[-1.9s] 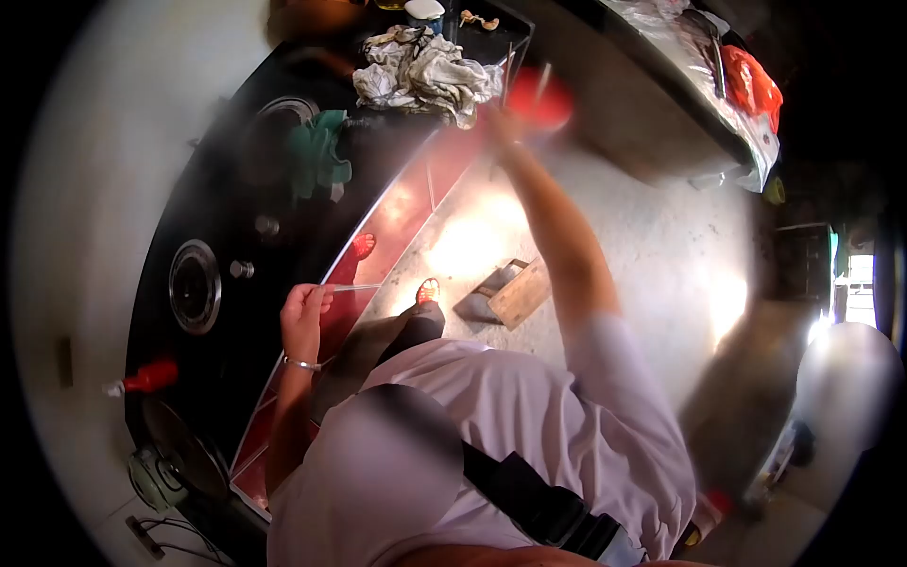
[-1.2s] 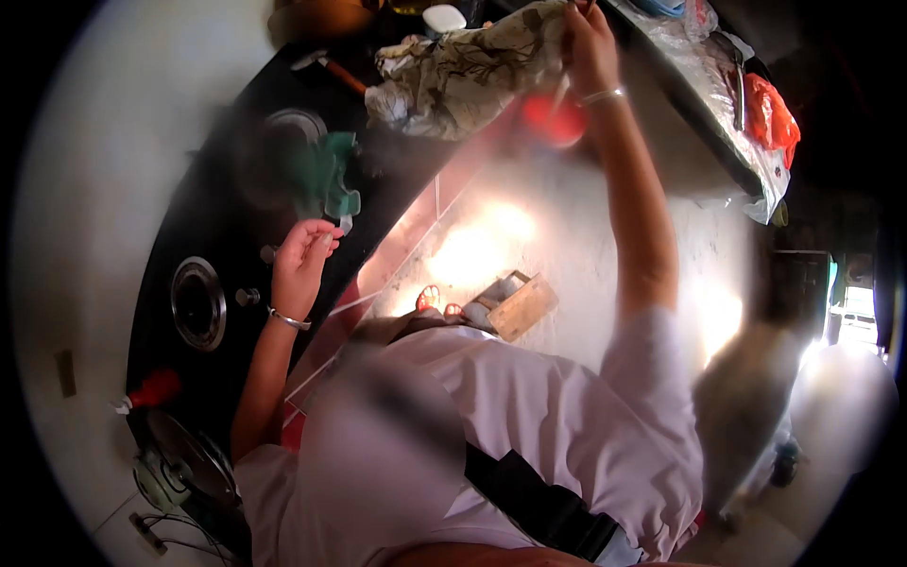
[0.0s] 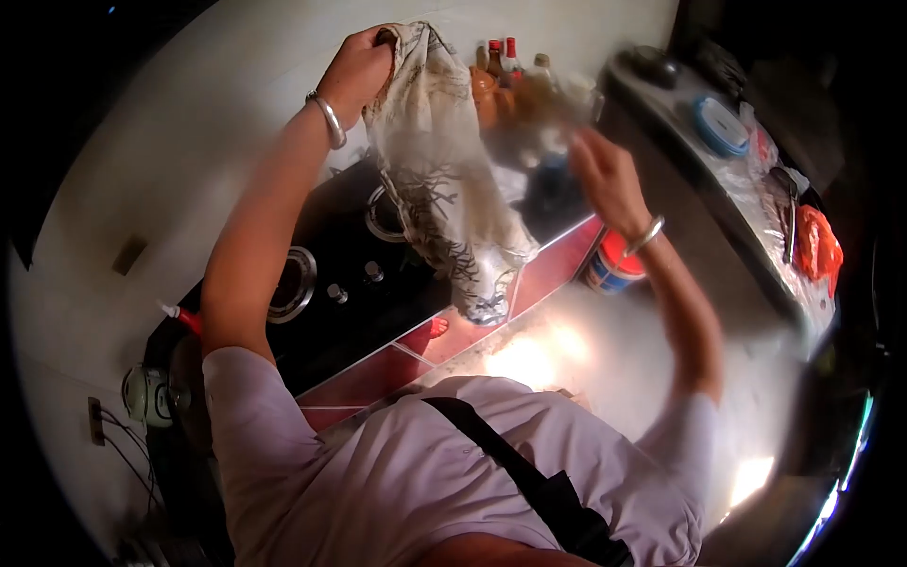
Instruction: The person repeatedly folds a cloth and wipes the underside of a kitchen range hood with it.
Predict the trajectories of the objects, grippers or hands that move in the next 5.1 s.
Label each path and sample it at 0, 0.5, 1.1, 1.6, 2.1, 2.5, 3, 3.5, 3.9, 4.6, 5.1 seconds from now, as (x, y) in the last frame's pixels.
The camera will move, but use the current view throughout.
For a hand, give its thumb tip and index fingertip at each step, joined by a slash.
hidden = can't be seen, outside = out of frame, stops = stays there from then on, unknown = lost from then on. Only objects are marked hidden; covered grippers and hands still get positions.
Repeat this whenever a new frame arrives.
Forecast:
white cloth with dark branch pattern: (442, 170) (437, 216) (421, 213) (295, 268) (178, 270) (162, 171) (168, 127) (184, 139) (180, 135) (165, 146) (144, 182)
wooden chopstick: hidden hidden hidden hidden hidden (160, 108) (165, 87) (174, 87) (167, 87) (146, 96) (120, 114)
left hand: (404, 40)/(417, 38) (405, 104)/(420, 89) (333, 241)/(367, 184) (241, 161)/(262, 159) (111, 166)/(138, 146) (167, 245)/(149, 227) (206, 334)/(198, 320) (207, 348)/(208, 342) (207, 358)/(211, 352) (205, 371)/(208, 366) (203, 392)/(207, 386)
right hand: (573, 138)/(564, 144) (491, 165)/(491, 162) (452, 186)/(434, 199) (327, 227)/(317, 216) (209, 222)/(202, 190) (168, 123)/(168, 107) (170, 97)/(167, 87) (177, 96)/(174, 88) (168, 95)/(166, 98) (148, 105)/(147, 106) (124, 124)/(123, 127)

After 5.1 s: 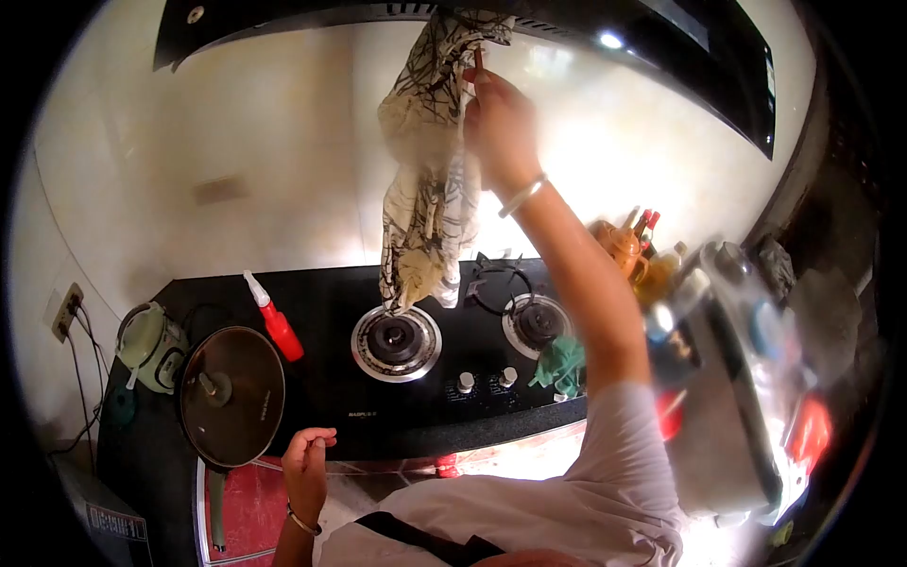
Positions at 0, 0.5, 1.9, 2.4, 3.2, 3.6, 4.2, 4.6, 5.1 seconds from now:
white cloth with dark branch pattern: (429, 163) (437, 177) (438, 312) (433, 322) (445, 331) (448, 328) (443, 329) (443, 340) (442, 330)
wooden chopstick: (479, 64) hidden hidden (461, 226) (483, 236) (493, 241) (495, 244) (485, 224) (497, 223)
left hand: (319, 439)/(328, 434) (314, 441)/(323, 436) (425, 244)/(424, 243) (425, 256)/(424, 245) (420, 291)/(420, 274) (420, 297)/(424, 300) (410, 281)/(419, 283) (434, 290)/(435, 288) (429, 276)/(432, 272)
right hand: (480, 81)/(459, 78) (487, 138)/(469, 133) (513, 320)/(498, 327) (474, 267)/(462, 268) (482, 253)/(472, 259) (502, 258)/(493, 259) (493, 261)/(484, 263) (471, 263)/(463, 264) (487, 264)/(483, 273)

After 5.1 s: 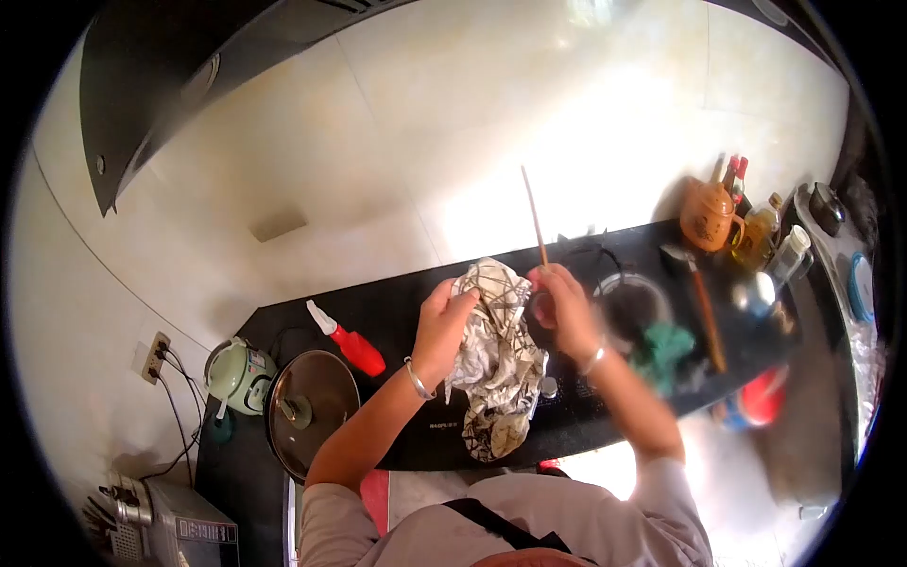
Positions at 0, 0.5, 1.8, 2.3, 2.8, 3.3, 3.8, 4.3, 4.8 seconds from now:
white cloth with dark branch pattern: (496, 354) (502, 339) (496, 338) (435, 364) (399, 347) (416, 199) (400, 149) (396, 167) (407, 151)
wooden chopstick: (537, 227) (562, 313) hidden hidden hidden (567, 323) stops
left hand: (474, 295)/(479, 289) (477, 266)/(484, 257) (457, 242)/(462, 240) (365, 238)/(373, 230) (322, 230)/(327, 223) (309, 303)/(313, 290) (297, 397)/(301, 391) (286, 405)/(289, 398) (284, 414)/(288, 407)
right hand: (541, 272)/(538, 282) (580, 331)/(585, 328) (478, 230)/(455, 245) (382, 247)/(382, 249) (343, 225)/(342, 235) (365, 40)/(366, 43) (362, 14)/(367, 17) (358, 14)/(357, 22) (364, 22)/(373, 19)

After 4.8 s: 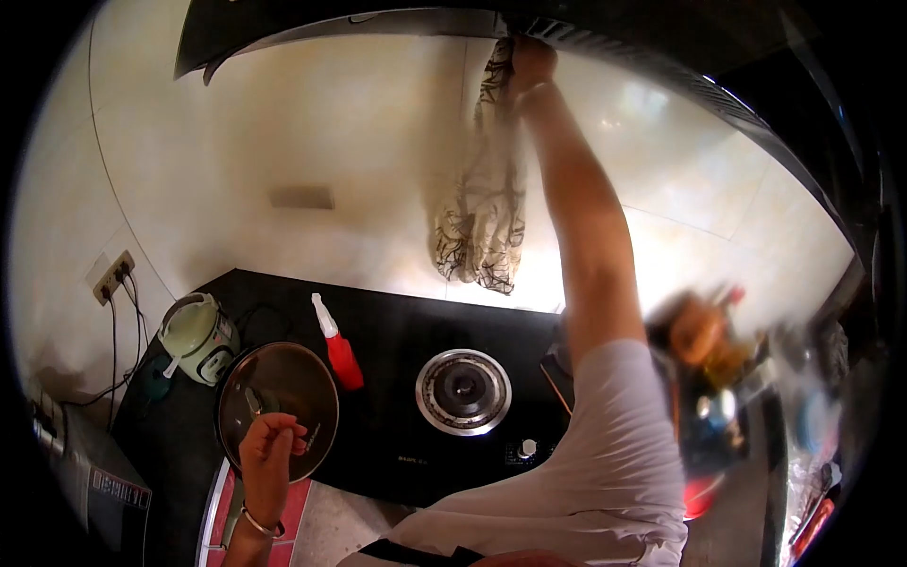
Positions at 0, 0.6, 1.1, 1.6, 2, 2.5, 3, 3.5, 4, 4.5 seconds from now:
white cloth with dark branch pattern: (485, 184) (475, 199) (483, 186) (467, 202) (466, 210) (472, 255) (482, 323) (495, 352) (484, 358) (476, 376)
left hand: (287, 430)/(294, 422) (275, 446)/(284, 438) (276, 453)/(283, 444) (268, 480)/(276, 466) (263, 503)/(272, 491) (273, 526)/(282, 511) (326, 462)/(341, 455) (482, 325)/(473, 311) (453, 300)/(462, 306) (468, 311)/(472, 308)
right hand: (508, 40)/(513, 41) (515, 32)/(513, 39) (504, 71)/(512, 48) (513, 55)/(522, 42) (519, 29)/(531, 20) (542, 9)/outside (527, 184)/(519, 166) (509, 258)/(502, 241) (510, 299)/(500, 277) (504, 315)/(486, 293)

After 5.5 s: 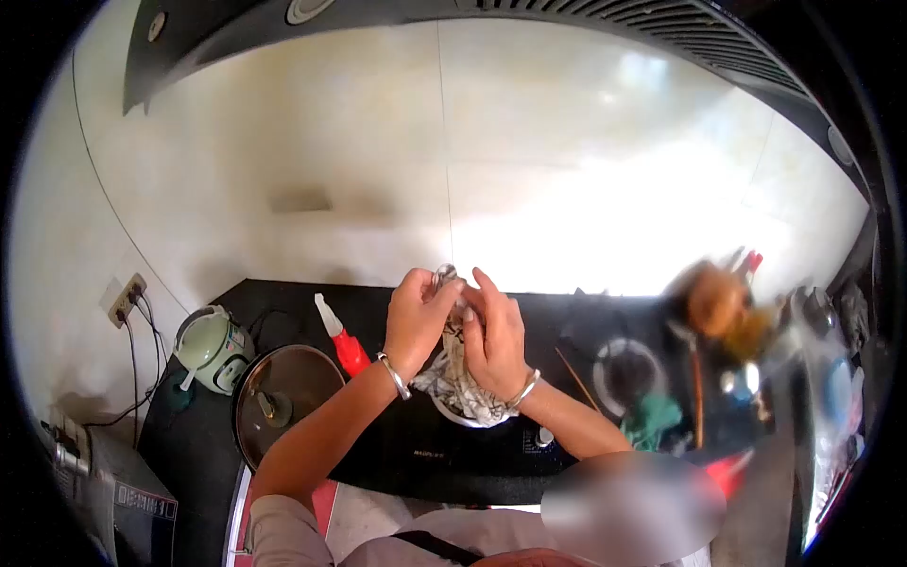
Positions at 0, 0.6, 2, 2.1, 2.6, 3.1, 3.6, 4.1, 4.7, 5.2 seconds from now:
white cloth with dark branch pattern: (456, 361) (470, 357) (490, 183) (487, 183) (477, 199) (481, 184) (477, 190) (496, 209) (475, 177) (464, 185)
left hand: (452, 284)/(443, 291) (456, 263)/(456, 259) (359, 365)/(364, 354) (354, 371)/(359, 360) (347, 388)/(355, 379) (339, 391)/(349, 384) (340, 388)/(357, 385) (334, 391)/(351, 390) (334, 402)/(357, 400) (319, 421)/(339, 421)
right hand: (469, 314)/(477, 275) (467, 279)/(467, 270) (496, 15)/(490, 20) (493, 16)/(488, 19) (488, 18)/(484, 37) (494, 14)/(483, 14) (491, 12)/(490, 15) (490, 11)/(492, 22) (493, 10)/(495, 19) (490, 14)/(480, 13)

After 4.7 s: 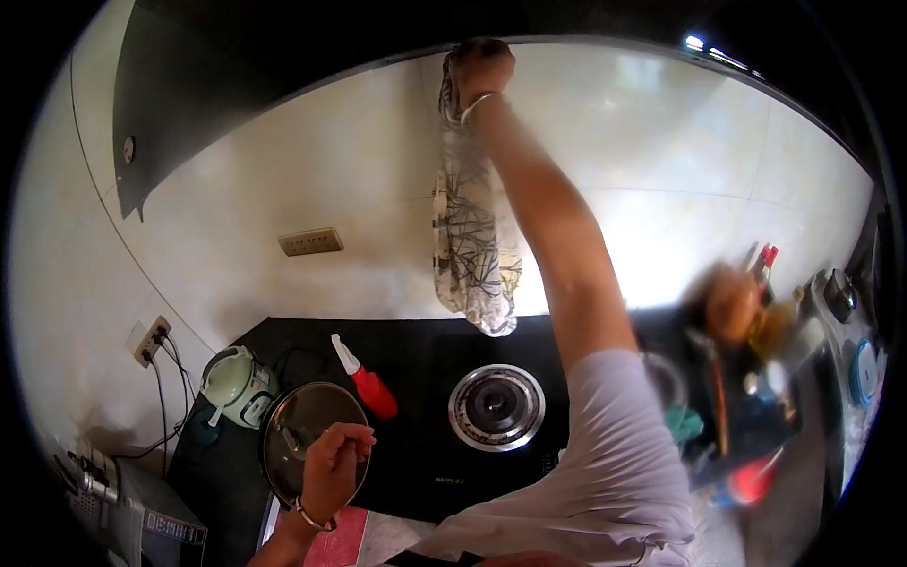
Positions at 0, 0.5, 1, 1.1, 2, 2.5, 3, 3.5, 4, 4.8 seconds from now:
white cloth with dark branch pattern: (473, 213) (464, 221) (469, 242) (474, 249) (485, 321) (476, 308) (491, 336) (511, 404) (512, 424) (496, 393)
left hand: (349, 441)/(370, 438) (337, 457)/(355, 457) (333, 482)/(352, 482) (336, 490)/(356, 487) (319, 532)/(339, 533) (335, 528)/(355, 526) (351, 520)/(374, 516) (404, 429)/(420, 422) (487, 359)/(482, 348) (450, 325)/(461, 318)
right hand: (470, 40)/(473, 49) (468, 44)/(458, 44) (467, 46)/(467, 43) (469, 40)/(471, 38) (471, 12)/outside (466, 6)/outside (456, 58)/(481, 61) (484, 250)/(501, 249) (497, 301)/(511, 298) (514, 309)/(520, 294)

